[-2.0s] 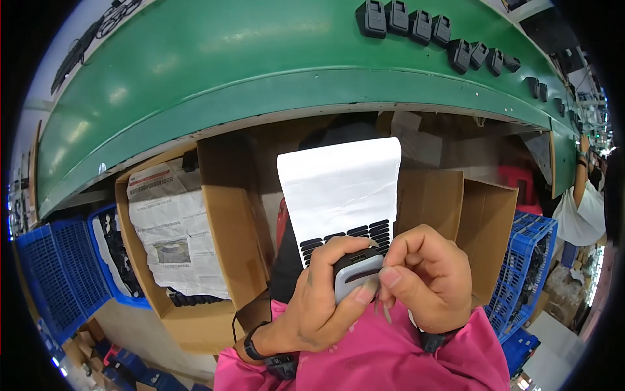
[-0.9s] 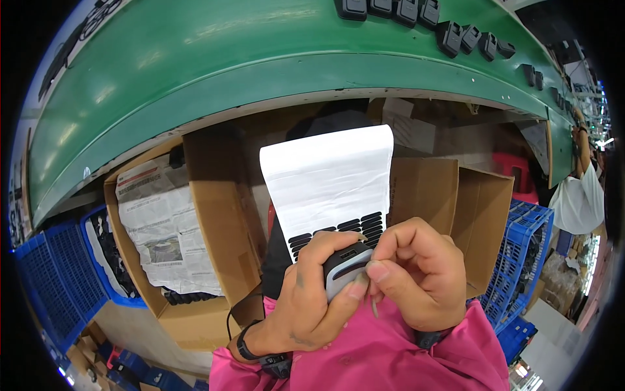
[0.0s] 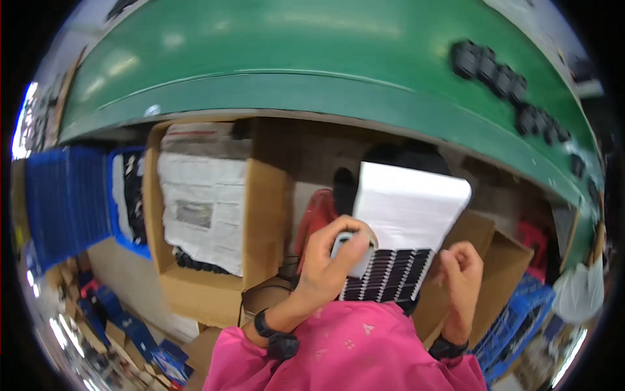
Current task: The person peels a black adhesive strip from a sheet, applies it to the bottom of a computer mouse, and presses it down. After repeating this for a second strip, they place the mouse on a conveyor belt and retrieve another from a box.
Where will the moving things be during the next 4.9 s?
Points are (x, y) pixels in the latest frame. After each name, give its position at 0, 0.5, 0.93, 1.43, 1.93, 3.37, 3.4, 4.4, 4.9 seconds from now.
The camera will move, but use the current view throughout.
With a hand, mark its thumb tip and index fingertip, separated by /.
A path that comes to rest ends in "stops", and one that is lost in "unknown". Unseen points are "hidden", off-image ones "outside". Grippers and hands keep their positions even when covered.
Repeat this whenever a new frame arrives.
black and grey computer mouse: (353, 253) (214, 145) hidden hidden hidden hidden hidden hidden hidden
black and grey computer mouse: (464, 59) (464, 59) (464, 59) (449, 54) (393, 244) (418, 261) (419, 265) (423, 276) (422, 277)
left hand: (365, 237)/(370, 240) (224, 140)/(220, 140) (230, 145)/(225, 141) (270, 172)/(268, 163) (399, 269)/(400, 210) (419, 271)/(420, 235) (418, 276)/(421, 240) (422, 293)/(426, 255) (421, 294)/(425, 256)
right hand: (446, 251)/(450, 258) (453, 249)/(453, 255) (491, 221)/(489, 228) (446, 70)/(470, 88) (406, 257)/(396, 274) (450, 277)/(451, 273) (448, 278)/(448, 274) (440, 280)/(443, 277) (442, 280)/(444, 277)

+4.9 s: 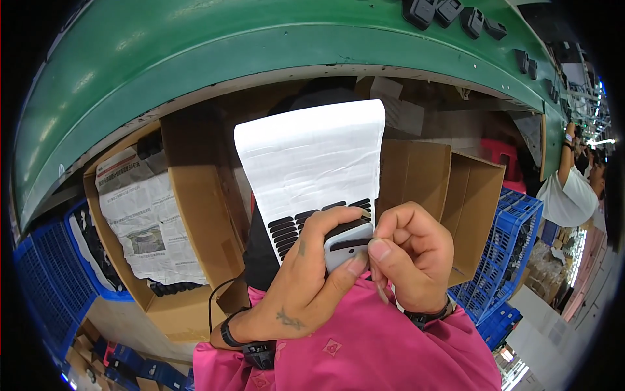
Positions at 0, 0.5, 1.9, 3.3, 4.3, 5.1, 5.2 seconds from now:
black and grey computer mouse: (348, 245) (345, 245) (324, 228) (287, 241) (332, 254) (327, 252) (327, 252)
black adhesive strip: (350, 243) (347, 242) (318, 218) hidden hidden hidden hidden
left hand: (360, 263)/(352, 214) (359, 262)/(350, 212) (330, 236)/(322, 196) (302, 270)/(289, 220) (337, 277)/(331, 233) (336, 272)/(326, 231) (336, 271)/(326, 230)
right hand: (378, 242)/(382, 237) (373, 241)/(375, 235) (346, 243)/(340, 233) (356, 246)/(359, 239) unknown

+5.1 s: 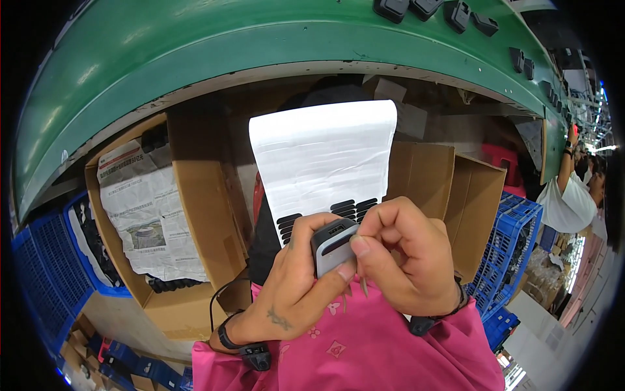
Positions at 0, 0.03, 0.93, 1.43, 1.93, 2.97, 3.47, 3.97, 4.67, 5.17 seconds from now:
black and grey computer mouse: (335, 247) (335, 247) (306, 241) (138, 173) hidden hidden hidden hidden hidden hidden
black and grey computer mouse: hidden hidden hidden outside outside outside (319, 184) (332, 177) (370, 228) (367, 227)
black adhesive strip: (337, 244) (337, 244) (304, 226) hidden hidden hidden hidden hidden hidden hidden
left hand: (347, 264)/(338, 223) (347, 263)/(338, 222) (319, 240)/(330, 223) (139, 166)/(143, 168) (160, 154)/(158, 150) (157, 184)/(157, 149) (330, 187)/(314, 141) (346, 194)/(327, 142) (382, 253)/(376, 191) (380, 249)/(374, 190)
right hand: (360, 242)/(369, 235) (359, 241)/(368, 235) (364, 213)/(388, 219) (409, 165)/(419, 177) (415, 167)/(413, 167) outside (370, 223)/(379, 204) (361, 219)/(368, 213) (405, 223)/(411, 222) (400, 222)/(404, 216)

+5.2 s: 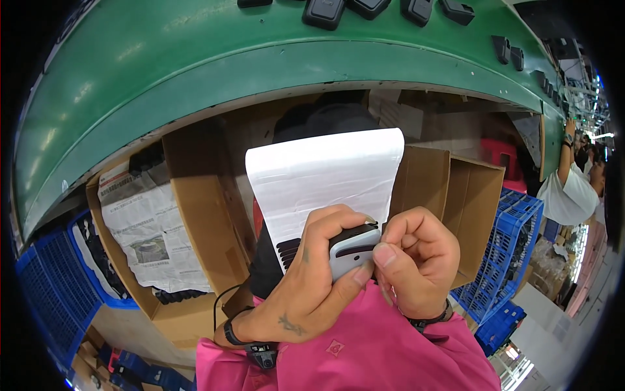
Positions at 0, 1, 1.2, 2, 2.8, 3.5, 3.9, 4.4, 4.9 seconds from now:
black and grey computer mouse: (353, 251) (353, 251) (352, 250) (336, 238) (267, 218) (305, 278) (310, 263) (333, 267) (334, 266)
black adhesive strip: (355, 250) (353, 248) (352, 248) (330, 225) (267, 250) hidden hidden hidden hidden
black adhesive strip: hidden hidden hidden hidden hidden hidden (342, 212) (347, 267) (339, 265)
left hand: (367, 270)/(359, 216) (367, 269)/(360, 214) (365, 268)/(359, 214) (349, 253)/(329, 198) (222, 222)/(258, 186) (314, 295)/(328, 249) (322, 284)/(328, 234) (341, 291)/(334, 224) (342, 280)/(331, 227)
right hand: (384, 247)/(388, 240) (379, 246)/(384, 239) (378, 243)/(385, 238) (348, 266)/(349, 230) (311, 250)/(305, 235) (340, 249)/(345, 241) (362, 218)/(363, 219) (367, 268)/(373, 255) (365, 262)/(370, 260)

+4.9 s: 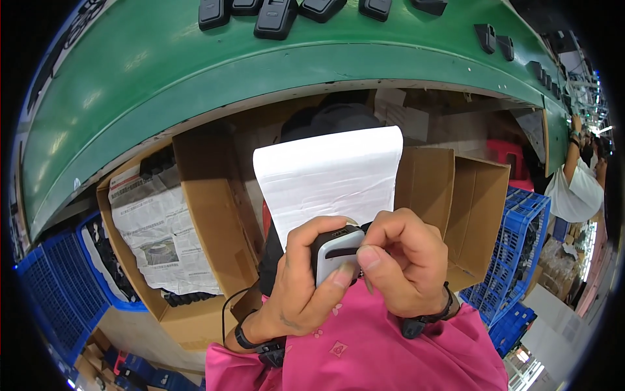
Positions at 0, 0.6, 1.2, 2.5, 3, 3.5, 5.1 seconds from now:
black and grey computer mouse: (338, 255) (340, 256) (338, 256) (241, 224) (139, 187) hidden hidden
black and grey computer mouse: (214, 13) (214, 13) (214, 13) (214, 13) (214, 13) (214, 13) (330, 202)
black adhesive strip: (342, 252) (344, 252) (342, 251) (233, 215) hidden hidden hidden
left hand: (346, 270)/(335, 217) (350, 269)/(336, 216) (350, 266)/(337, 219) (243, 204)/(253, 195) (142, 181)/(139, 186) (157, 189)/(152, 186) (351, 217)/(327, 171)
right hand: (367, 249)/(373, 248) (368, 248)/(374, 246) (364, 249)/(369, 245) (409, 188)/(416, 200) (453, 152)/(455, 165) (463, 116)/(465, 131) (375, 225)/(382, 218)

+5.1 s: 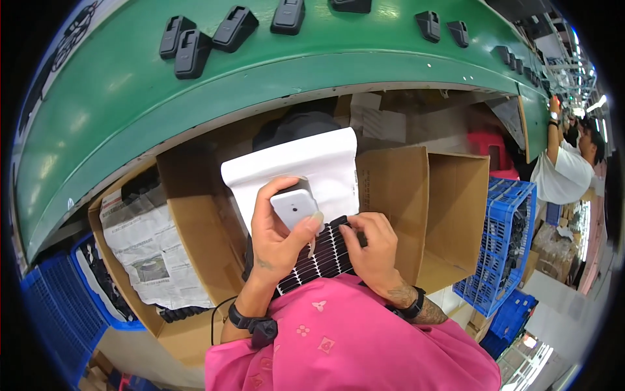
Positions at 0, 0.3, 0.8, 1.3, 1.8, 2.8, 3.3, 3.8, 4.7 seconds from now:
black and grey computer mouse: (296, 206) (305, 208) (329, 250) (330, 254) (331, 253) (320, 245) (313, 244) (316, 246) (301, 233)
black adhesive strip: hidden (370, 230) (326, 242) (320, 246) (318, 243) (312, 233) (303, 226) (291, 248) (256, 233)
left hand: (318, 219)/(294, 177) (321, 221)/(298, 176) (336, 263)/(328, 212) (334, 265)/(326, 215) (334, 264)/(328, 215) (325, 253)/(317, 210) (319, 250)/(314, 206) (317, 250)/(308, 209) (267, 215)/(284, 203)
right hand: (350, 226)/(355, 219) (381, 235)/(386, 232) (354, 236)/(358, 229) (345, 239)/(351, 232) (343, 241)/(346, 233) (333, 227)/(350, 225) (331, 270)/(340, 247) (335, 258)/(341, 243) (313, 247)/(312, 228)

